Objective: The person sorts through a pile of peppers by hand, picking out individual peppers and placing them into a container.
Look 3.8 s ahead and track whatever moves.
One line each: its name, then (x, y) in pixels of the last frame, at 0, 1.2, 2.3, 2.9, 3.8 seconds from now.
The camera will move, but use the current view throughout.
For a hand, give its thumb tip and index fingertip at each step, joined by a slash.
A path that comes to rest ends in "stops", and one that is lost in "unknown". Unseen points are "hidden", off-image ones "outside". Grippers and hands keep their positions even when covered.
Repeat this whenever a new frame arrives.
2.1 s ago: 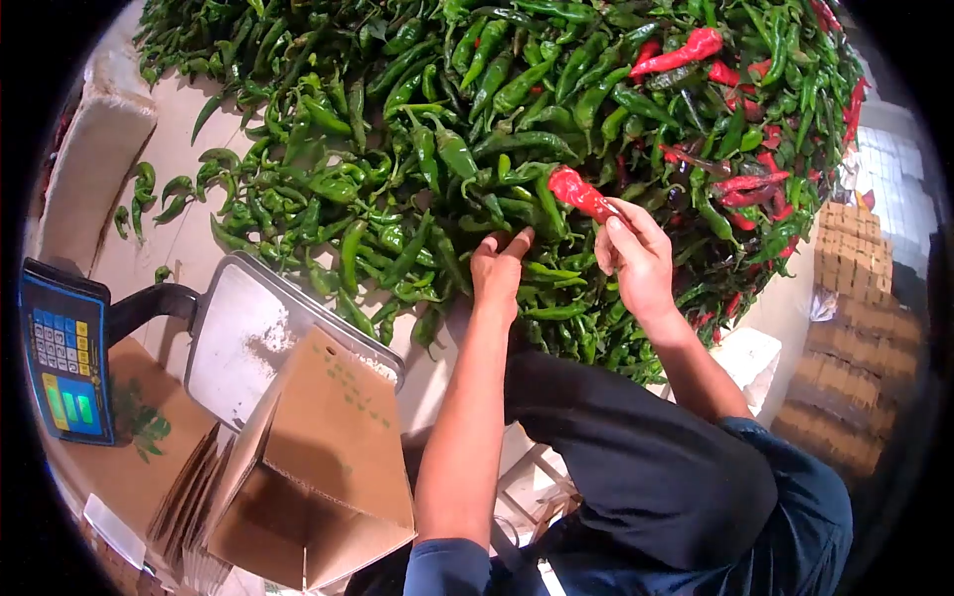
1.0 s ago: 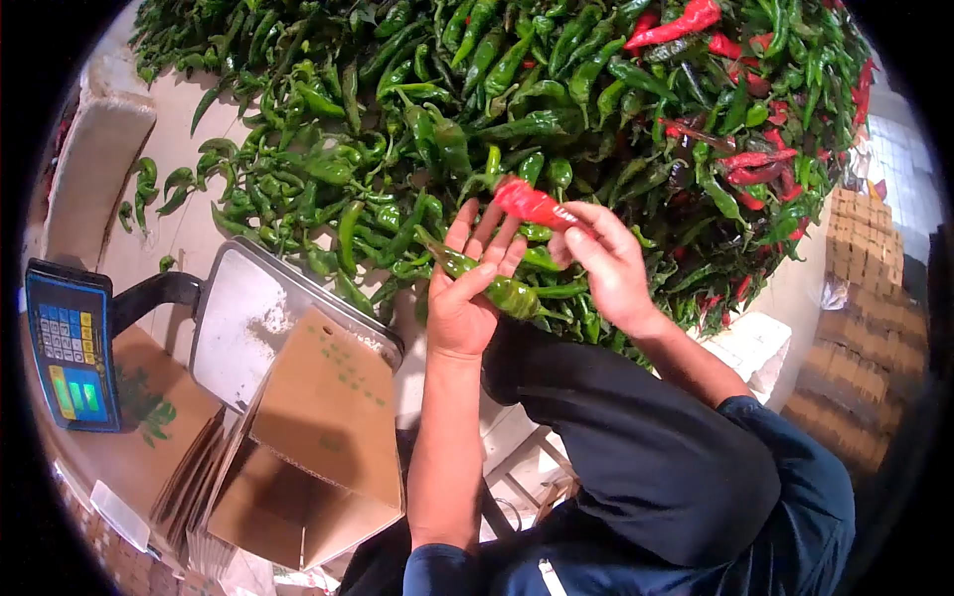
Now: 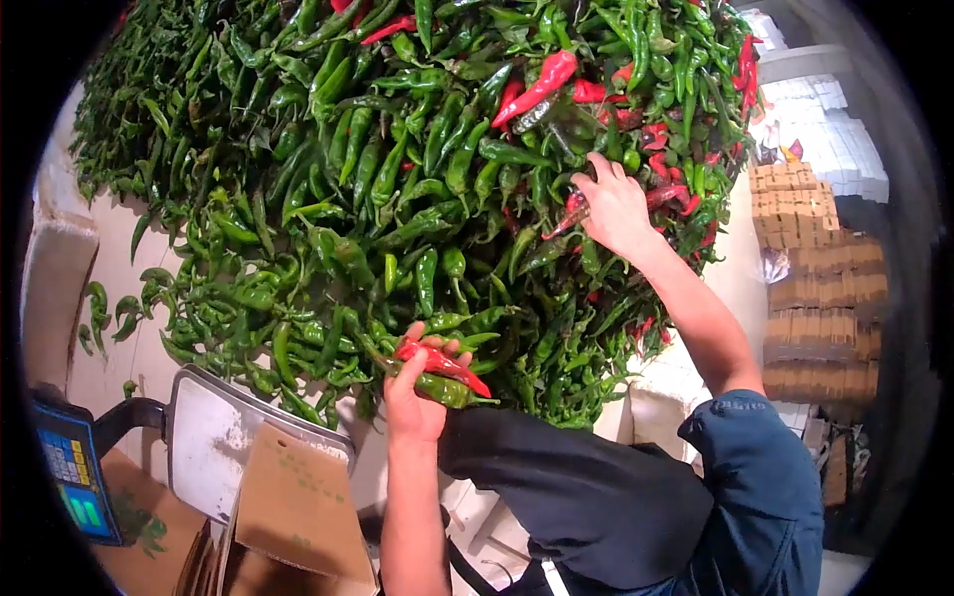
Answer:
bunch of red, dark and green peppers: (443, 372) (452, 377) (439, 375) (417, 392) (410, 393)
left hand: (424, 353)/(420, 325) (454, 357)/(440, 330) (414, 352)/(416, 316) (383, 379)/(389, 346) (361, 379)/(379, 308)
right hand: (589, 209)/(578, 177) (539, 230)/(538, 220) (437, 295)/(424, 270) (519, 222)/(524, 197) (459, 284)/(466, 255)

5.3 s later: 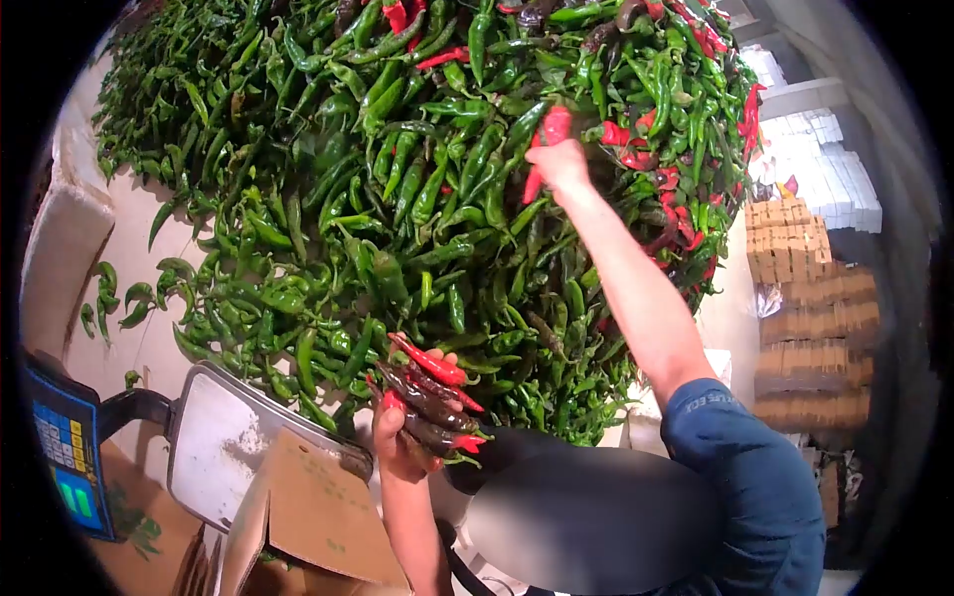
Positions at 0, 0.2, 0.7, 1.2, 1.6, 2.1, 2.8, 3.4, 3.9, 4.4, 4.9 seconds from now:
bunch of red, dark and green peppers: (429, 399) (421, 407) (439, 409) (426, 424) (443, 426) (438, 424) (441, 420) (448, 425) (470, 376) (403, 343) (78, 303)
large red pepper: (550, 145) (579, 171) (511, 207) (544, 284) (633, 244) (546, 186) (643, 182) (560, 261) (629, 255) (438, 316) hidden
left hand: (397, 412)/(409, 346) (388, 421)/(409, 357) (413, 424)/(426, 361) (403, 437)/(404, 370) (421, 438)/(439, 381) (418, 433)/(421, 374) (423, 428)/(430, 368) (430, 432)/(442, 375) (459, 375)/(454, 326) (436, 345)/(346, 308) unknown
right hand: (533, 152)/(541, 155) (556, 179)/(558, 175) (534, 207)/(528, 193) (567, 270)/(562, 258) (618, 264)/(630, 247) (565, 206)/(562, 192) (631, 225)/(626, 205) (588, 262)/(580, 251) (603, 303)/(592, 281) (444, 348)/(411, 329) unknown

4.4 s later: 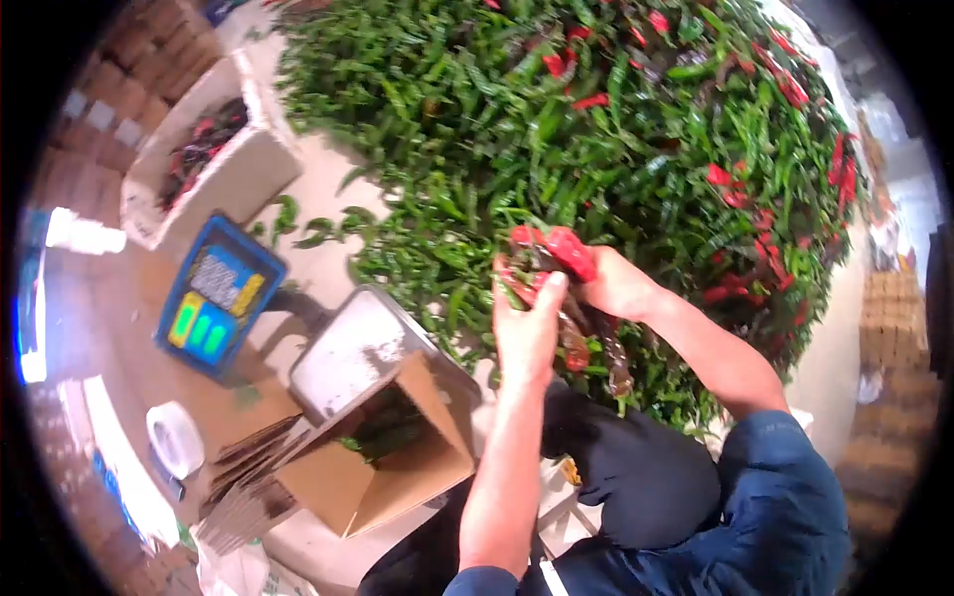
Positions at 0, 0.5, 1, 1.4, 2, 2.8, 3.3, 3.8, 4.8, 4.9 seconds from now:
bunch of red, dark and green peppers: (540, 291) (322, 198) (152, 167) hidden hidden hidden hidden hidden hidden hidden
large red pepper: (566, 253) (238, 138) hidden hidden hidden hidden hidden hidden hidden hidden
slender red pepper: hidden hidden hidden hidden hidden hidden hidden (546, 279) (530, 317) (530, 323)
left hand: (562, 276)/(511, 252) (207, 188)/(245, 149) (110, 195)/(105, 204) (373, 453)/(390, 455) (551, 433)/(551, 421) (570, 349)/(575, 344) (565, 352)/(569, 347) (557, 286)/(564, 277) (536, 303)/(539, 297) (537, 309)/(540, 303)
right hand: (566, 290)/(548, 274) (284, 159)/(286, 153) (329, 98)/(339, 79) (594, 395)/(596, 390) (652, 329)/(656, 324) (594, 214)/(594, 205) (585, 207)/(588, 204) (576, 301)/(586, 298) (575, 222)/(582, 223) (575, 220)/(580, 220)

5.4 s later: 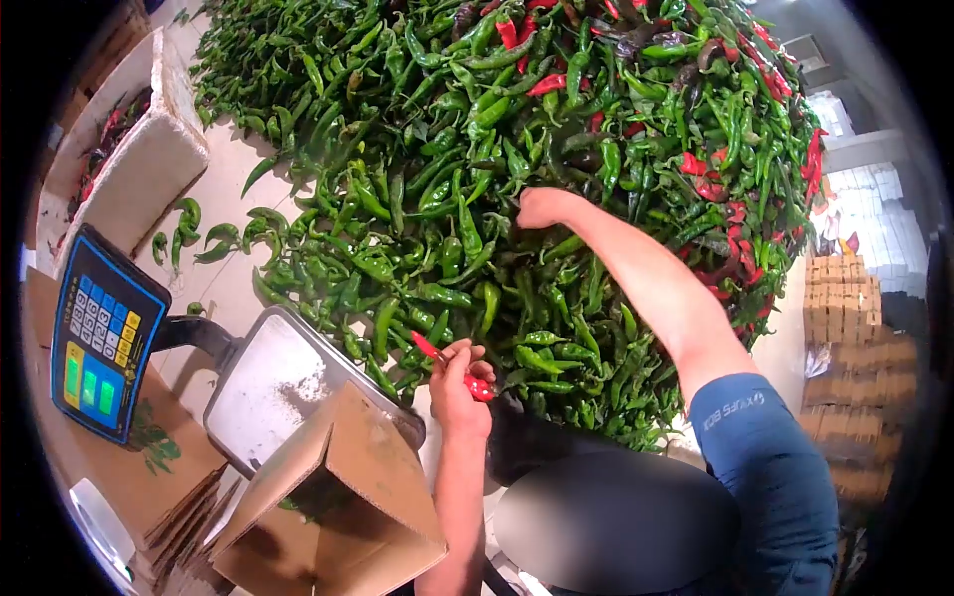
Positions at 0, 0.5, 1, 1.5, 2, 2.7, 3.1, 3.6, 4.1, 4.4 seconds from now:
slender red pepper: (456, 370) (458, 383) (478, 349) (487, 342) (499, 337) (497, 354) (508, 380) (496, 391) (527, 358) (496, 399)
curved green pepper: hidden hidden hidden hidden (629, 202) (497, 315) (490, 333) (477, 345) (489, 316) (481, 349)
bunch of dark and reddish peppers: hidden hidden hidden (620, 216) (660, 273) (604, 364) (651, 181) (628, 194) (621, 299) (624, 313)
left hand: (461, 351)/(464, 343) (467, 366)/(468, 359) (490, 330)/(492, 324) (498, 324)/(498, 318) (513, 322)/(514, 305) (522, 329)/(499, 306) (521, 349)/(506, 329) (504, 356)/(492, 342) (524, 325)/(504, 280) (530, 356)/(485, 329)
right hand: (522, 222)/(529, 216) (568, 225)/(565, 216) (554, 188)/(567, 181) (554, 206)/(554, 191) (647, 205)/(621, 197) (552, 351)/(532, 326) (585, 175)/(584, 168) (596, 190)/(597, 182) (597, 298)/(584, 288) (583, 311)/(583, 290)

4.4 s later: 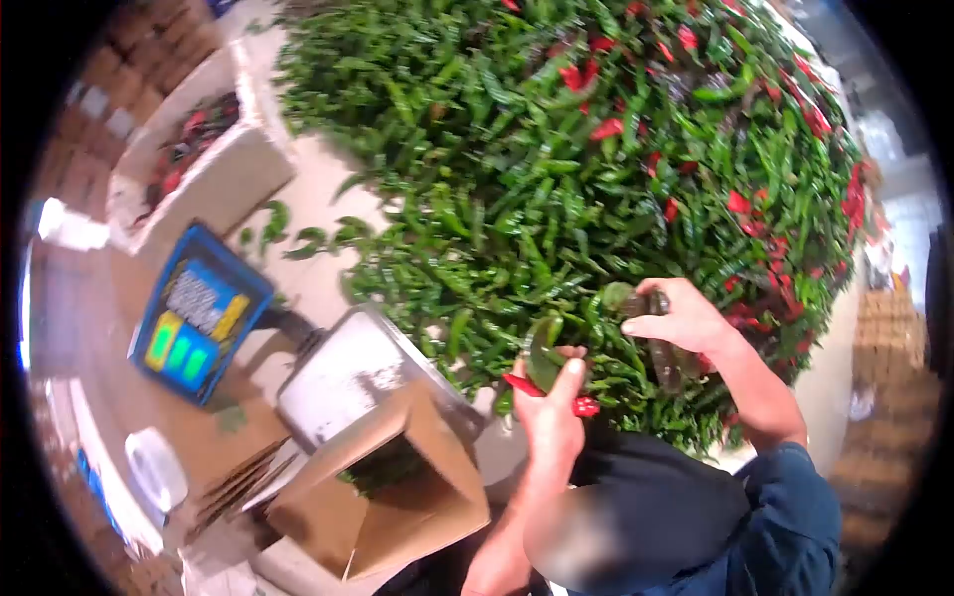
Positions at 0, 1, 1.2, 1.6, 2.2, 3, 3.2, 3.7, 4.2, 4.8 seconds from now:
slender red pepper: (549, 396) (464, 369) (473, 342) (460, 299) hidden hidden hidden hidden hidden hidden
bunch of red and maroon peppers: hidden hidden hidden hidden hidden (746, 314) (746, 314) (746, 314) (746, 311) (749, 378)
left hand: (579, 364)/(546, 339) (92, 272)/(114, 250) (255, 441)/(257, 420) outside/(396, 587) (303, 549)/(267, 523) (295, 534)/(252, 514) outside/(369, 581) (577, 556)/(568, 537) (613, 470)/(609, 450) (685, 409)/(674, 379)
right hand: (624, 331)/(628, 314) (341, 183)/(357, 178) (484, 349)/(482, 327) (433, 279)/(461, 302) (439, 292)/(446, 276) (678, 333)/(689, 316) (704, 393)/(714, 381) (632, 474)/(646, 453) (736, 329)/(739, 336) (739, 367)/(745, 361)

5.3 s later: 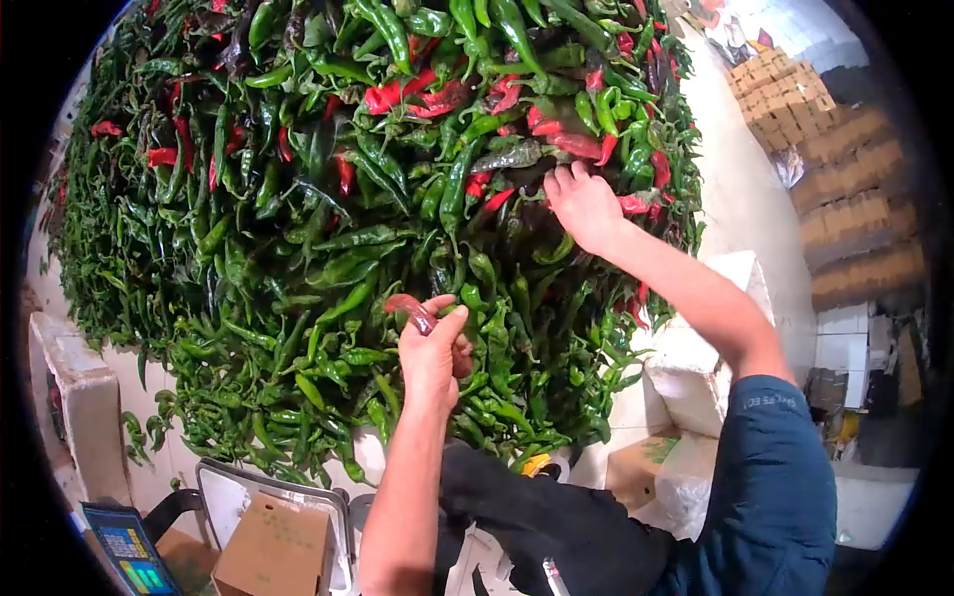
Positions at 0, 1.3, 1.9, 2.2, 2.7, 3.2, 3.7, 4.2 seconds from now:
bunch of red and maroon peppers: (420, 317) (438, 341) (462, 360) (466, 382) (455, 407) (395, 388) (320, 389) (279, 433)
bunch of long red peppers: (574, 143) (574, 143) (563, 135) (558, 131) (549, 125) (601, 217) (448, 348) (321, 387)
left hand: (460, 312)/(449, 301) (449, 340)/(437, 299) (452, 360)/(458, 322) (463, 378)/(459, 345) (454, 403)/(449, 369) (388, 395)/(384, 344) (326, 406)/(308, 343) (254, 437)/(259, 389)
right hand: (568, 200)/(564, 181) (419, 307)/(415, 271) (571, 153)/(540, 112) (572, 149)/(540, 109) (562, 164)/(539, 141) (655, 244)/(570, 164) (384, 317)/(333, 311) (227, 327)/(255, 330)

